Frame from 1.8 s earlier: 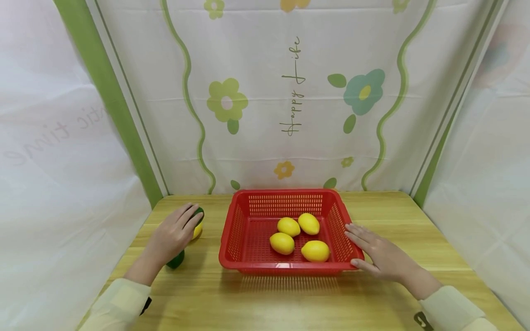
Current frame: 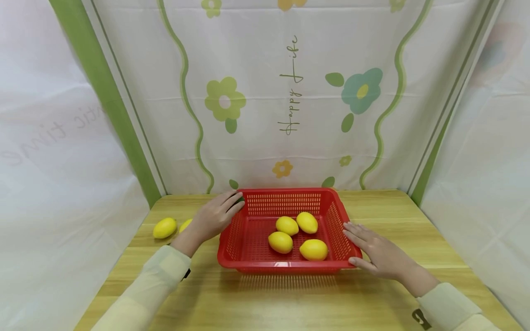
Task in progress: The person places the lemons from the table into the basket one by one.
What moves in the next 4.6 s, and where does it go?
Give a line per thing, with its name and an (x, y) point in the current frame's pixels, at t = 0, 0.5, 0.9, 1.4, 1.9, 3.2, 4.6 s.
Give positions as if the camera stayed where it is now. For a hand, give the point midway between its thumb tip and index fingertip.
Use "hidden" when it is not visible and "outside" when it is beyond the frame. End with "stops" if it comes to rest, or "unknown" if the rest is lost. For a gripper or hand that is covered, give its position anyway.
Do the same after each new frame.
dark green lemon: (236, 204) (244, 204) (251, 205) (253, 209) (255, 213) (267, 231) (267, 231)
left hand: (238, 206) (247, 206) (252, 208) (257, 214) (258, 217) (256, 218) (221, 211)

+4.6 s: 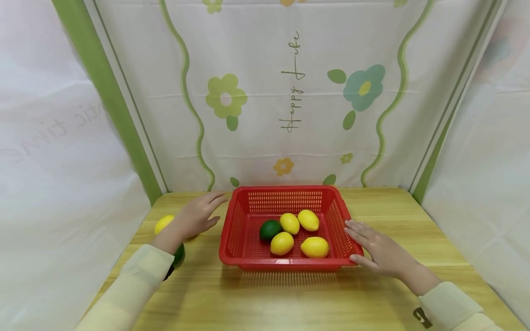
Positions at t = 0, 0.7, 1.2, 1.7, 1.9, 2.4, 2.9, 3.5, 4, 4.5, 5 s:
dark green lemon: (176, 256) (176, 256) (176, 256) (176, 256) (176, 256) (176, 256) (174, 251) (174, 250) (175, 250) (174, 249) (171, 244)
left hand: (223, 209) (201, 218) (191, 225) (185, 234) (183, 238) (179, 243) (180, 244) (181, 246) (180, 246) (178, 249) (175, 244)

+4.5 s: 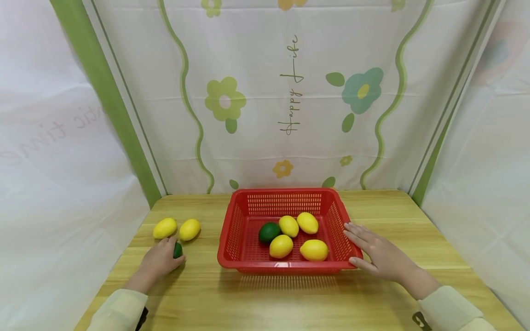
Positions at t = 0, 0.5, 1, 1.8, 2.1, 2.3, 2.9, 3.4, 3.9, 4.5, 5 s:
dark green lemon: (172, 252) (170, 247) (168, 238) (174, 223) (177, 220) (180, 220) (183, 215) (191, 210) (206, 205) (231, 202) (245, 202)
left hand: (177, 251) (174, 247) (173, 234) (177, 221) (180, 218) (182, 217) (186, 213) (194, 209) (211, 203) (236, 201) (250, 202)

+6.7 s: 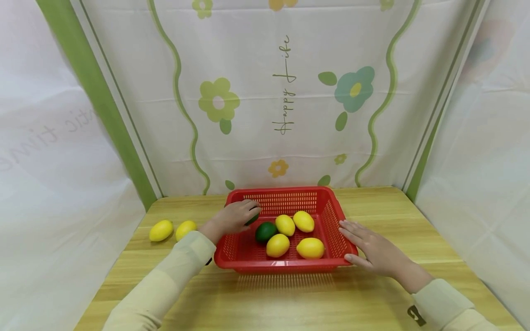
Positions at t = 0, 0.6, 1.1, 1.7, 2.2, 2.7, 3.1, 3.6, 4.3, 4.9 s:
left hand: (256, 221) (256, 224) (256, 224) (254, 222) (249, 218) (234, 209) (222, 209) (204, 211) (192, 220) (191, 224)

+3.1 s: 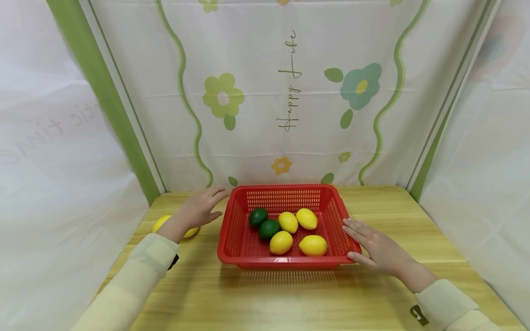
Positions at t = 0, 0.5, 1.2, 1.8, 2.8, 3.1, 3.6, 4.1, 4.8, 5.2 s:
yellow lemon: (190, 228) (190, 228) (190, 228) (190, 225) (190, 224) (190, 224) (190, 224) (191, 224) (190, 216) (192, 210)
left hand: (225, 206) (208, 208) (195, 216) (194, 220) (193, 223) (193, 224) (194, 224) (194, 225) (194, 215) (195, 210)

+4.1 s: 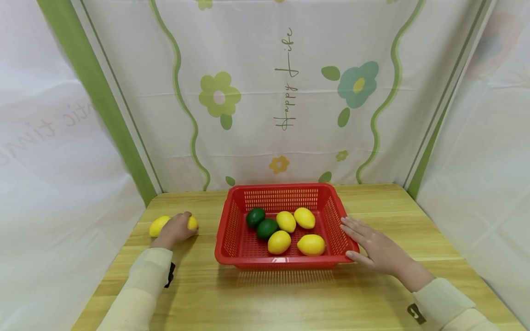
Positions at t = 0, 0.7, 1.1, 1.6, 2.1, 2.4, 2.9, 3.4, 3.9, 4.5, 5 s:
yellow lemon: (188, 224) (187, 216) (189, 211) (193, 206) (193, 202) (193, 200) (199, 198) (212, 199) (228, 202) (242, 207) (249, 212)
left hand: (191, 225) (191, 215) (191, 210) (195, 204) (196, 199) (196, 198) (203, 196) (217, 198) (231, 201) (243, 209) (251, 214)

